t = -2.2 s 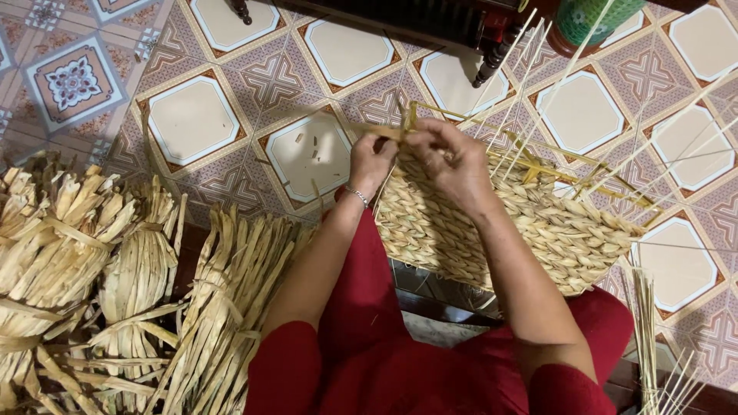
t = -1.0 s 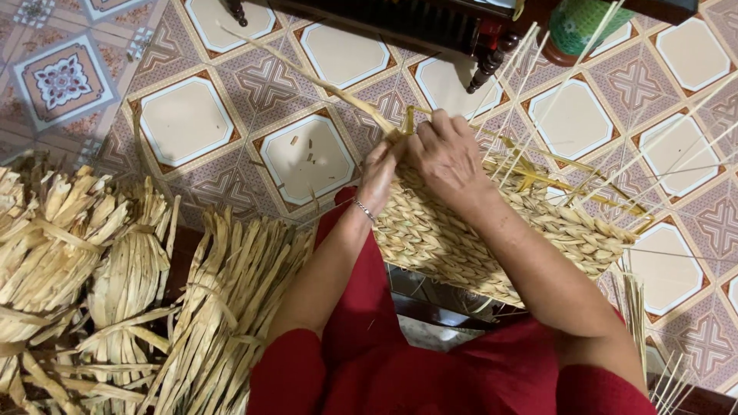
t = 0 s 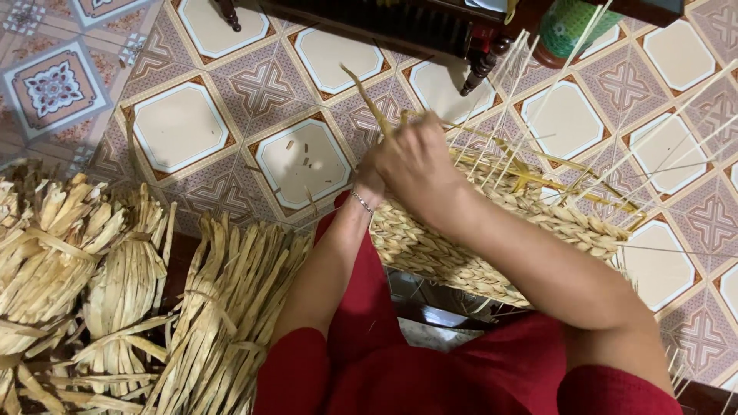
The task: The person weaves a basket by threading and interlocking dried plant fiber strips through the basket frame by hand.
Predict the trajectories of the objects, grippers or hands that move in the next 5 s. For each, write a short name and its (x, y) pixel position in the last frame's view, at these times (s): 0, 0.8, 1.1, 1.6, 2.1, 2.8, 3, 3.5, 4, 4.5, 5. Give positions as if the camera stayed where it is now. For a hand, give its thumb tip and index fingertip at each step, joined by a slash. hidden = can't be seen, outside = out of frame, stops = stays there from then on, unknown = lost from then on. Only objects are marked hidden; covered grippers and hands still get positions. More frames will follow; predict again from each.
woven basket with yellow frame: (496, 228) (498, 221) (502, 224) (510, 231) (512, 236) (514, 235) (510, 231) (498, 223) stops
tapered dried fiber strip: (369, 101) (322, 105) (347, 117) (347, 117) (347, 117) (347, 117) (347, 117) (347, 117) (364, 226) (444, 142) (487, 120)
long dried fiber strip: hidden hidden hidden hidden (171, 288) (356, 205) (414, 174) (524, 288) (464, 325) stops
left hand: (400, 135)/(405, 145) (389, 138)/(393, 133) (358, 155)/(353, 142) (249, 259)/(211, 244) (198, 274)/(147, 268) (357, 202)/(372, 187) (411, 183)/(413, 166) (384, 143)/(386, 143) (399, 155)/(395, 156) (408, 141)/(411, 137) (418, 149)/(425, 136)
right hand: (400, 161)/(409, 154) (411, 150)/(414, 152) (411, 152)/(413, 154) (415, 161)/(416, 150) (419, 168)/(421, 151) (421, 176)/(426, 168) (428, 184)/(427, 171) (574, 124)/(568, 123) (426, 151)/(432, 156) (452, 141)/(454, 145) (448, 147)/(450, 148)

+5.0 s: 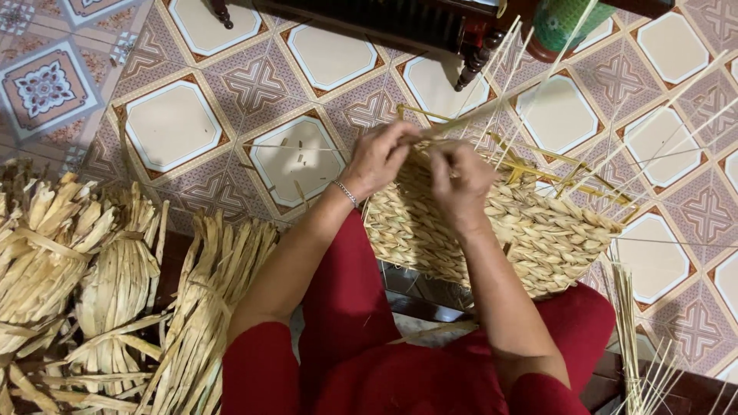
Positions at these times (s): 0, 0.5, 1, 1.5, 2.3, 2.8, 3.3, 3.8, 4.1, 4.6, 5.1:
tapered dried fiber strip: (473, 115) (559, 173) hidden hidden hidden hidden hidden hidden hidden hidden hidden
long dried fiber strip: (459, 326) (489, 283) (487, 287) (494, 248) (503, 188) (581, 211) (517, 234) (487, 187) (505, 257) (493, 237) (497, 258)
left hand: (405, 146)/(412, 133) (405, 151)/(411, 148) (409, 130)/(425, 107) (418, 162)/(440, 138) (447, 174)/(455, 139) (422, 162)/(421, 163) (428, 129)/(442, 106) (432, 173)/(456, 154) (451, 177)/(438, 168) (428, 170)/(442, 166) (442, 140)/(459, 122)
right hand: (434, 144)/(435, 144) (451, 143)/(472, 147) (446, 182)/(469, 176) (484, 162)/(486, 172) (484, 170)/(482, 175) (446, 153)/(465, 155) (478, 168)/(475, 170) (512, 175)/(503, 173) (496, 171)/(501, 181) (467, 170)/(487, 167) (475, 190)/(489, 194)

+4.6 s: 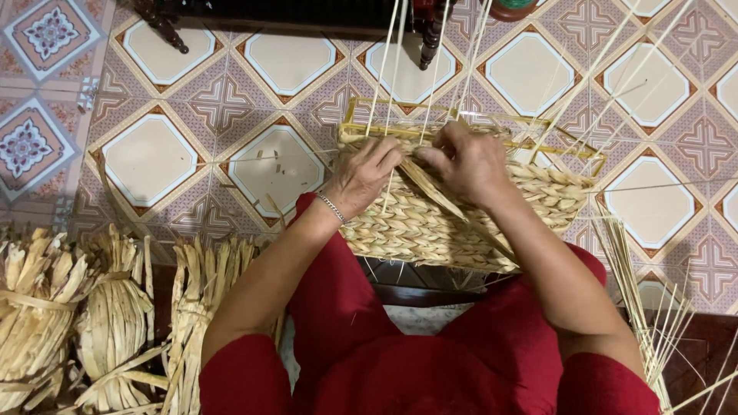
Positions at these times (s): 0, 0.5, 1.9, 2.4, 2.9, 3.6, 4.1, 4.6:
long dried fiber strip: (461, 216) (470, 236) (623, 175) (559, 223) (510, 264) (499, 253) (469, 208) (468, 213)
left hand: (385, 161)/(397, 154) (394, 128)/(406, 107) (401, 148)/(407, 154) (416, 140)/(431, 126) (438, 184)/(429, 169) (418, 151)/(420, 153) (287, 197)/(285, 189) (228, 286)/(222, 283)
right hand: (423, 153)/(444, 147) (433, 172)/(449, 174) (435, 152)/(455, 151) (458, 181)/(466, 176) (451, 177)/(473, 179) (445, 155)/(467, 136) (454, 162)/(482, 167) (464, 168)/(488, 172)

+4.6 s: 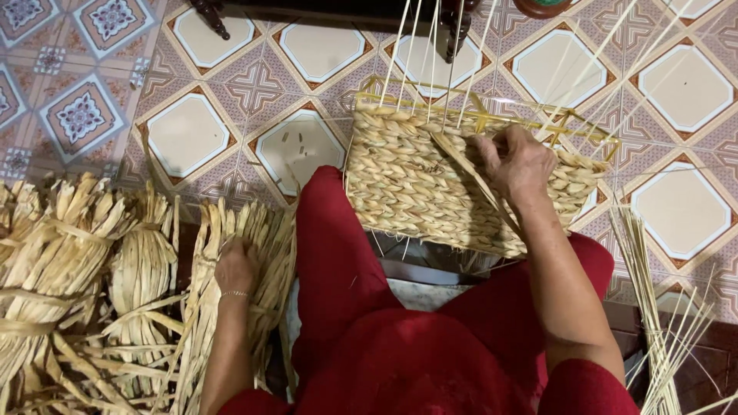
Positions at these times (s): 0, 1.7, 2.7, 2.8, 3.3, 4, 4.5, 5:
woven basket with yellow frame: (470, 179) (461, 178) (464, 174) (465, 172) (469, 171) (462, 172) (455, 175) (462, 174)
long dried fiber strip: (479, 184) (504, 189) (547, 207) (560, 218) hidden hidden hidden hidden
long dried fiber strip: (240, 236) (655, 224) (567, 190) (569, 197) (658, 151) (647, 106) (529, 210) (480, 185)
left hand: (255, 245)/(249, 242) (431, 124)/(430, 121) (434, 112)/(435, 89) (434, 109)/(443, 80) (438, 139)/(460, 116) (448, 125)/(459, 113) (453, 131)/(466, 111) (441, 121)/(443, 119)
right hand: (476, 139)/(500, 146) (697, 99)/(720, 72) (461, 137)/(476, 133) (467, 151)/(481, 147) (503, 129)/(502, 128) (470, 109)/(482, 101) (517, 138)/(507, 140) (473, 127)/(490, 133)

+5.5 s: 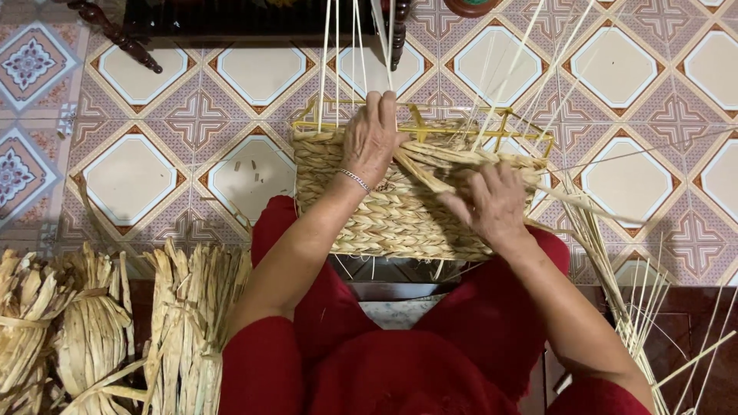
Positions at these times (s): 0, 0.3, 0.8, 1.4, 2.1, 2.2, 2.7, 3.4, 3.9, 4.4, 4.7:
long dried fiber strip: (507, 213) (532, 195) (566, 111) (549, 59) (484, 53) (482, 56) (425, 53) (260, 83) (155, 166) (332, 252) (299, 112)
left hand: (399, 132)/(394, 98) (392, 149)/(412, 139) (409, 148)/(410, 137) (405, 134)/(395, 121) (385, 161)/(398, 139) (386, 163)/(397, 142) (388, 169)/(397, 154) (402, 183)/(416, 136) (375, 159)/(364, 138) (401, 145)/(402, 142) (382, 145)/(385, 142)
right hand: (447, 190)/(467, 175) (517, 198)/(525, 194) (456, 155)/(461, 148) (443, 122)/(437, 116) (421, 128)/(419, 122) (420, 133)/(416, 122) (418, 133)/(414, 133) (420, 157)/(411, 157) (420, 144)/(413, 150) (421, 150)/(412, 148) (430, 143)/(427, 138)

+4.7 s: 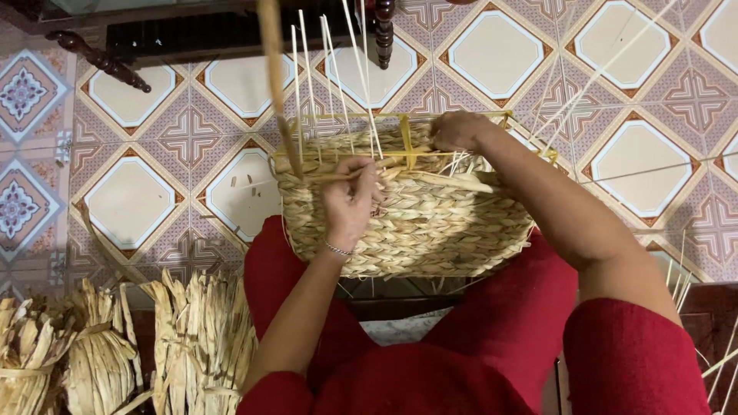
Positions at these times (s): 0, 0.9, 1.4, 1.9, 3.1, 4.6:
woven basket with yellow frame: (406, 205) (400, 207) (397, 206) (394, 208) (398, 204) (427, 208)
long dried fiber strip: (285, 138) (464, 121) (494, 116) (473, 136) (484, 145) (417, 226)
left hand: (375, 166)/(379, 163) (386, 167)/(380, 145) (417, 144)/(428, 138) (398, 155)/(413, 157) (423, 142)/(433, 147) (443, 216)/(440, 195)
right hand: (429, 152)/(426, 146) (507, 108)/(503, 98) (546, 84)/(548, 59) (496, 134)/(500, 110) (522, 100)/(524, 75) (491, 195)/(493, 185)

